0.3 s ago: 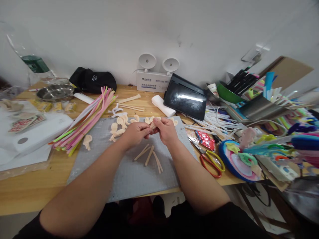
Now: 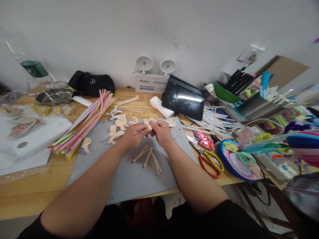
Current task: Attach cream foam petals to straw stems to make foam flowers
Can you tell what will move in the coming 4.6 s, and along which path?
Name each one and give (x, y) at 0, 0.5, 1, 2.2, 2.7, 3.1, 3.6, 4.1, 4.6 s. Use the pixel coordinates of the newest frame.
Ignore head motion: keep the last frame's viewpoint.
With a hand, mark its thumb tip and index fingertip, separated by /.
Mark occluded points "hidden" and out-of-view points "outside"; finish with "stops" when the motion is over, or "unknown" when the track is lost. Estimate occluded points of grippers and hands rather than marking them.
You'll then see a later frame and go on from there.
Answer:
left hand: (150, 130)/(148, 137) (151, 131)/(149, 138) (147, 126)/(146, 133) (149, 128)/(149, 135) (151, 130)/(148, 138) (150, 128)/(149, 135) (149, 129)/(148, 135) (147, 126)/(147, 133) (144, 127)/(143, 130)
right hand: (151, 121)/(152, 130) (154, 120)/(154, 131) (149, 124)/(149, 127) (149, 123)/(149, 126) (149, 122)/(152, 128) (149, 123)/(150, 129) (151, 121)/(151, 129) (152, 121)/(152, 121) (147, 126)/(149, 129)

